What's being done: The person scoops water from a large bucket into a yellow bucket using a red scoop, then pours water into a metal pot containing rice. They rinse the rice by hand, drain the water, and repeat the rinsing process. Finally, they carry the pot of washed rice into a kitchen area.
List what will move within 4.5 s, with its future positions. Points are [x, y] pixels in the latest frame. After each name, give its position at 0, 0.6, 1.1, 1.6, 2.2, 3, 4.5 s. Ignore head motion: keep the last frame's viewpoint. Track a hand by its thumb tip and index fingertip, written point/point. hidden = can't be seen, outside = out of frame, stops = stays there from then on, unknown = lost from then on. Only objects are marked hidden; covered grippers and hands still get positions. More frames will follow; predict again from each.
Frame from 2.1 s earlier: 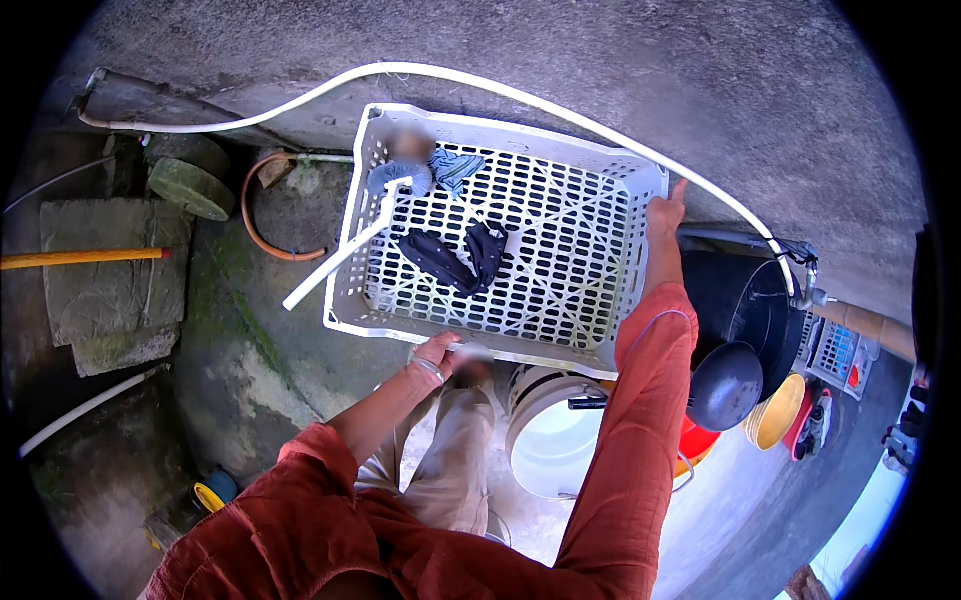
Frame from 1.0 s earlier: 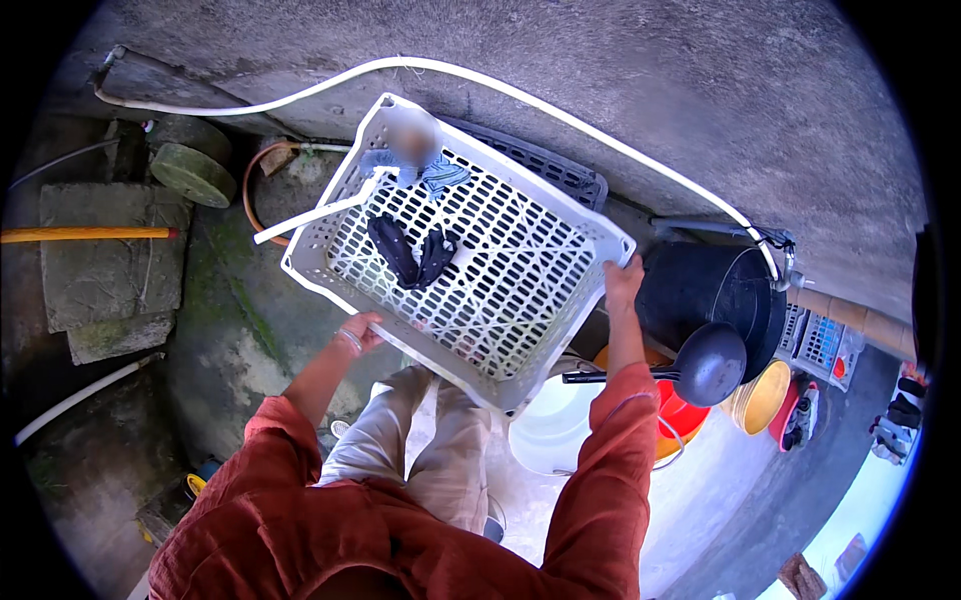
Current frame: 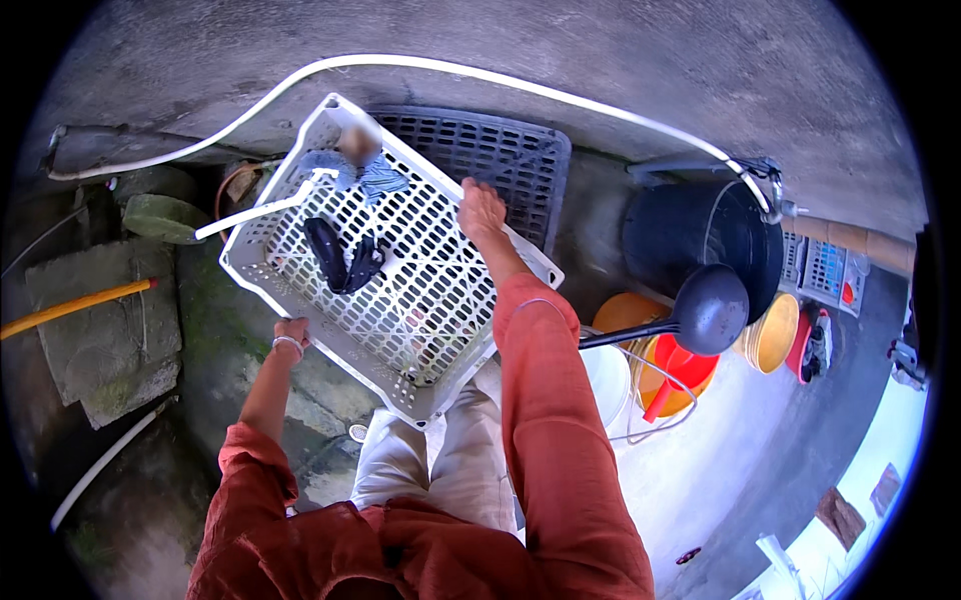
white plastic crate: [387, 262] [357, 298] [407, 285] [470, 246] [451, 211] [457, 210] [450, 191]
black cloth: [342, 259] [342, 259] [342, 259] [342, 259] [342, 259] [342, 259] [493, 163]
left hand: [304, 318]/[302, 318] [247, 292]/[241, 282] [391, 181]/[404, 165] [491, 137]/[507, 131] [469, 118]/[482, 113] [514, 121]/[510, 100] [463, 158]/[465, 135]
right hand: [465, 204]/[469, 191] [450, 339]/[457, 341] [415, 397]/[414, 393] [400, 339]/[403, 330] [404, 310]/[401, 313] [414, 309]/[430, 298] [422, 291]/[422, 292]

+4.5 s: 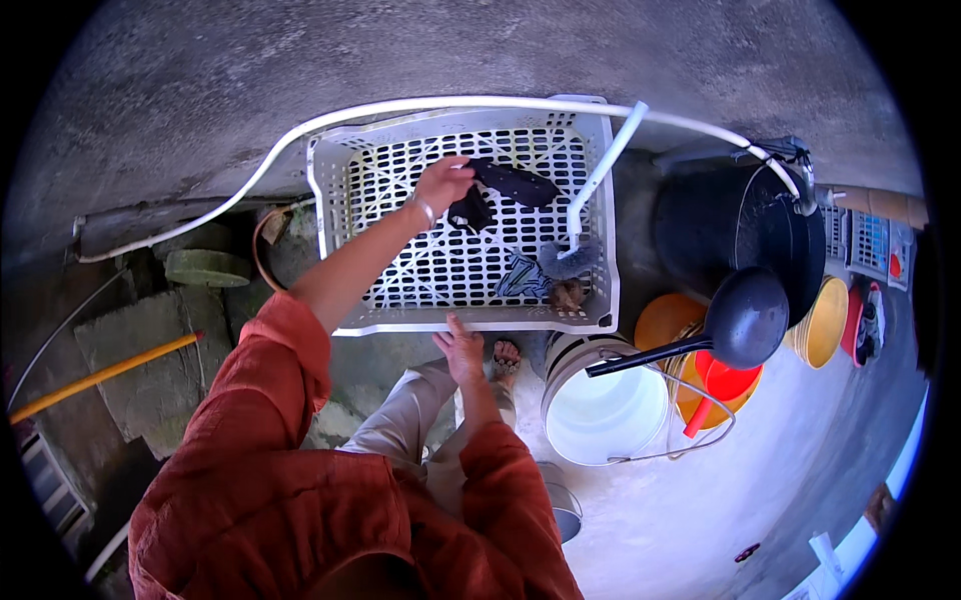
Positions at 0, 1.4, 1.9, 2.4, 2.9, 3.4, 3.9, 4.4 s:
left hand: [466, 185]/[465, 159] [375, 374]/[356, 358] [445, 492]/[447, 465] [376, 543]/[360, 519] [345, 513]/[358, 491] [376, 520]/[385, 502] [442, 541]/[433, 526] [440, 530]/[430, 516]
right hand: [450, 322]/[453, 319] [589, 346]/[626, 343] [484, 432]/[485, 423] [380, 484]/[387, 482] [325, 564]/[313, 541] [547, 424]/[564, 410] [606, 346]/[614, 355] [635, 366]/[633, 366]

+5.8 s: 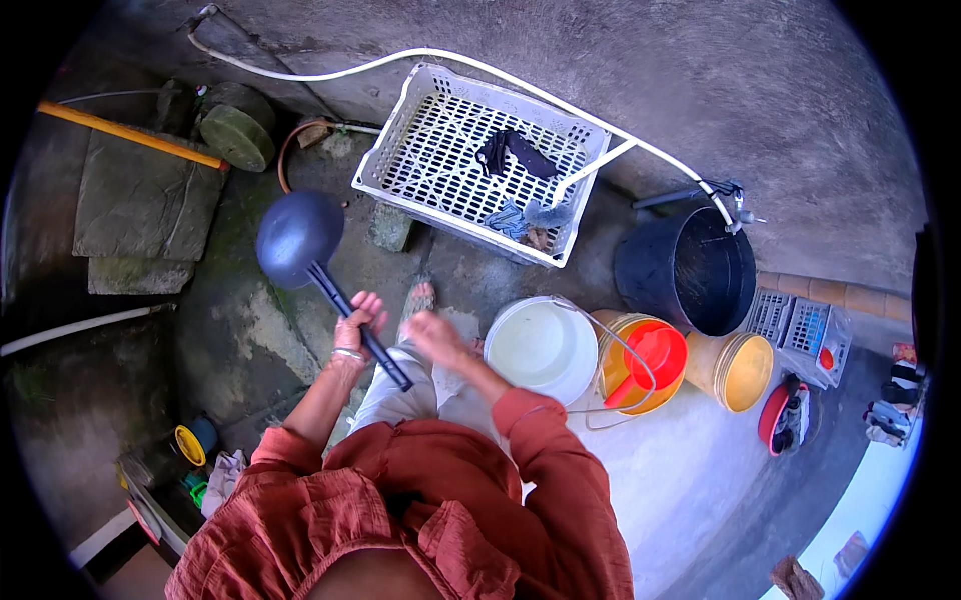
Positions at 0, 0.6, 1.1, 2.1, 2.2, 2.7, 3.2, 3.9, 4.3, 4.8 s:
white-handled brush: [586, 171] [581, 180] [570, 169] [387, 134] stops
black cloth: [514, 151] [514, 151] [514, 151] [514, 151] [514, 151] [514, 151] [514, 151] [499, 151] [407, 150] [414, 155]
blue striped cloth: [506, 220] [506, 220] [506, 220] [506, 220] [506, 220] [509, 230] [424, 159] [411, 162] hidden hidden
brown scrubber: [538, 237] [538, 237] [538, 237] [538, 237] [538, 237] [543, 230] [426, 178] [464, 182] [409, 179] [403, 160]
large black ladle: [300, 240] [287, 267] [302, 224] [303, 246] [303, 243] [310, 238] [302, 243] [305, 254] [292, 244] [267, 171]
left hand: [370, 314]/[367, 292] [331, 339]/[329, 329] [337, 323]/[339, 309] [332, 337]/[336, 325] [332, 334]/[336, 322] [332, 332]/[337, 319] [331, 328]/[336, 316] [331, 337]/[337, 325] [326, 326]/[328, 314] [309, 276]/[310, 258]
right hand: [411, 323]/[417, 322] [563, 193]/[566, 196] [547, 187]/[557, 189] [439, 177]/[445, 153] [486, 204]/[492, 181] [525, 237]/[531, 226] [432, 166]/[441, 167] [463, 164]/[478, 163] [409, 162]/[411, 169] [395, 183]/[409, 177]

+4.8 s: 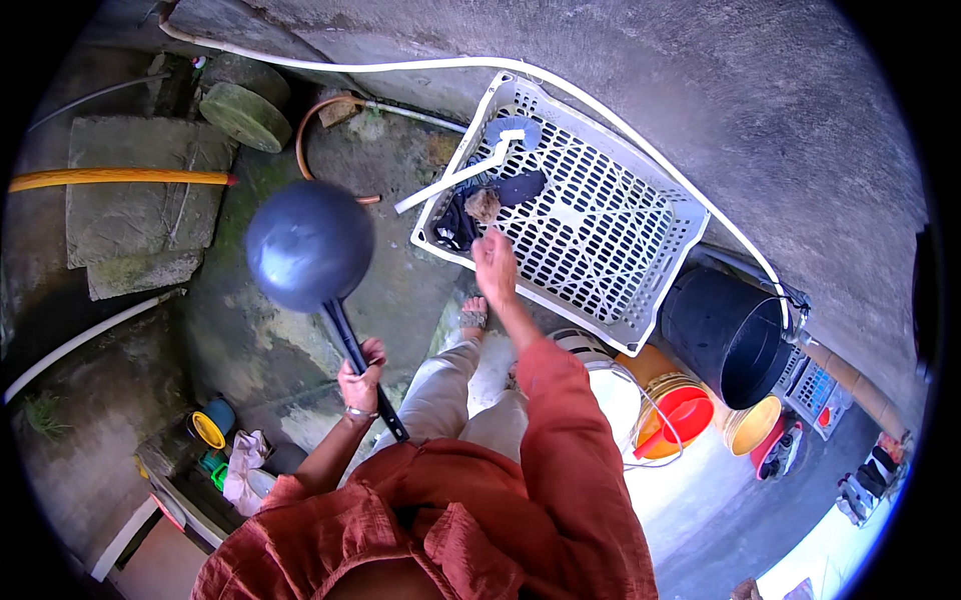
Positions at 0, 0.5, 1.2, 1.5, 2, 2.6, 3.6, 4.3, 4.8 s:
large black ladle: [309, 246] [554, 239] [601, 246] [598, 250] [598, 250] [598, 250] [598, 250] [587, 229] [584, 229]
white bucket: [604, 393] [604, 393] [604, 393] [604, 393] [604, 393] [604, 393] [588, 421] [579, 404] [585, 402]
left hand: [377, 367]/[374, 341] [491, 353]/[500, 328] [437, 374]/[447, 354] [472, 409]/[483, 390] [498, 454]/[512, 441] [493, 458]/[506, 443] [599, 487]/[599, 481] [503, 438]/[491, 421] [495, 431]/[487, 420]
right hand: [474, 246]/[490, 233] [486, 364]/[498, 353] [598, 358]/[611, 352] [575, 436]/[593, 428] [585, 485]/[601, 484] [651, 463]/[671, 460] [627, 420]/[639, 404] [616, 359]/[617, 363] [554, 424]/[561, 414]

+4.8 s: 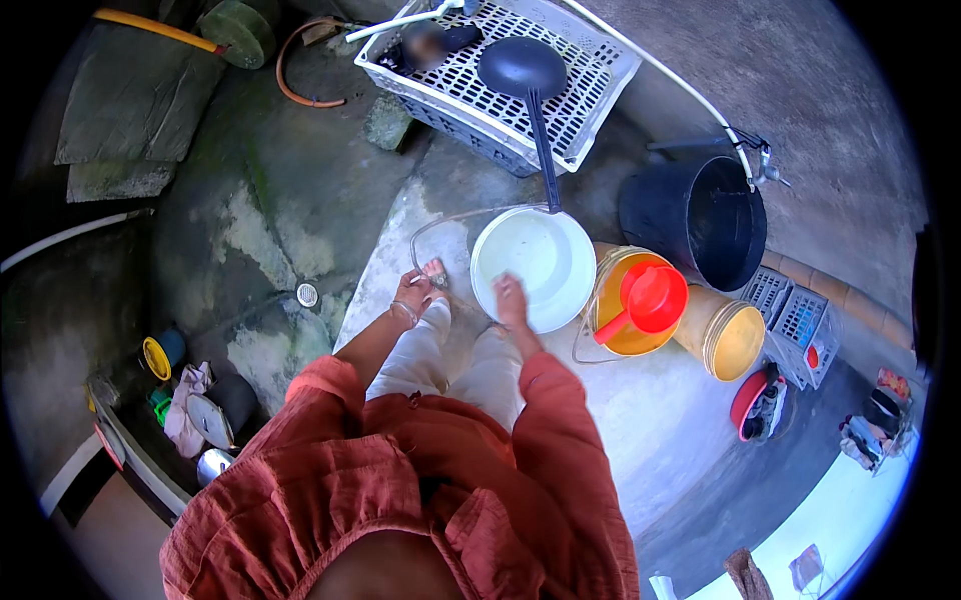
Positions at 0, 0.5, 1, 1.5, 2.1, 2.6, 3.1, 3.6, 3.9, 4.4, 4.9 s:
white bucket: [533, 270] [532, 269] [506, 255] [500, 242] stops
red scoop: [653, 297] [653, 297] [653, 297] [653, 297] [653, 297] [653, 297] [653, 297] [649, 290] [649, 292] [651, 303] [735, 253]
left hand: [426, 279]/[418, 271] [435, 286]/[439, 274] [436, 213]/[443, 210] [430, 206]/[418, 174] [372, 330]/[374, 312] [451, 393]/[448, 375] [462, 445]/[454, 430] [485, 490]/[478, 478] [503, 491]/[496, 480] [525, 457]/[518, 443] [523, 454]/[516, 440]
right hand: [496, 278]/[504, 272] [470, 305]/[470, 316] [448, 253]/[439, 273] [437, 203]/[435, 211] [532, 330]/[533, 329] [588, 350]/[586, 350] [581, 360]/[581, 359] [604, 306]/[612, 313] [602, 298]/[599, 300] [645, 361]/[656, 352] [710, 312]/[721, 307]

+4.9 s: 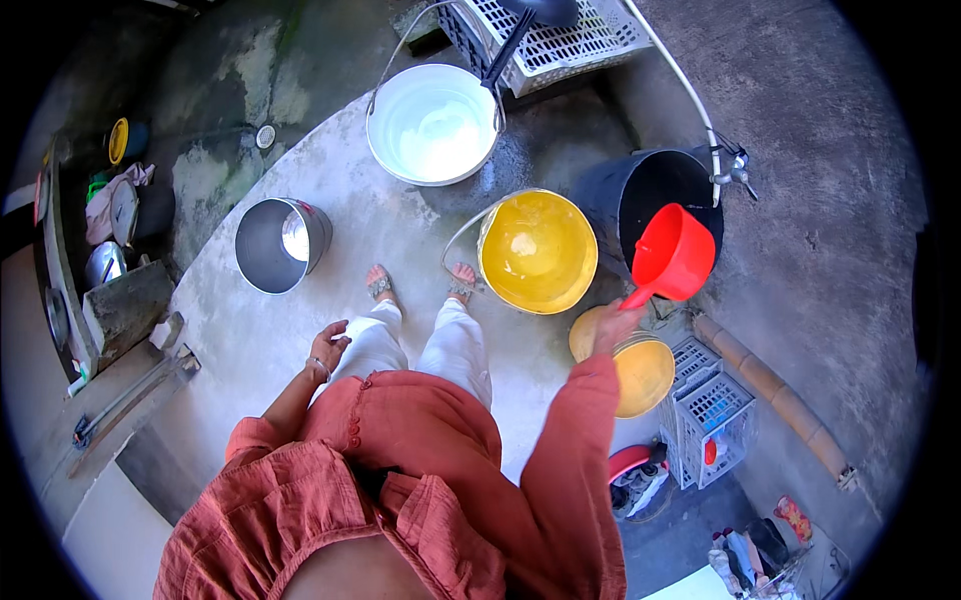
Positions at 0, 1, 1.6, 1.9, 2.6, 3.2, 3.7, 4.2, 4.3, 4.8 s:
red scoop: [673, 252] [644, 214] [654, 228] [570, 184] [472, 106] [672, 227] [643, 221] [657, 219] [666, 221] [565, 158]
left hand: [345, 343]/[346, 324] [355, 357]/[355, 340] [363, 344]/[365, 328] [345, 343]/[345, 326] [313, 361]/[312, 346] [349, 351]/[351, 334] [360, 363]/[359, 346] [350, 351]/[350, 334] [353, 349]/[352, 333] [320, 347]/[319, 330]
right hand: [619, 302]/[634, 305] [632, 244]/[633, 246] [610, 297]/[616, 292] [541, 271]/[549, 268] [477, 208]/[496, 194] [639, 280]/[656, 282] [626, 245]/[625, 245] [636, 250]/[635, 252] [634, 262]/[634, 263] [536, 239]/[540, 235]

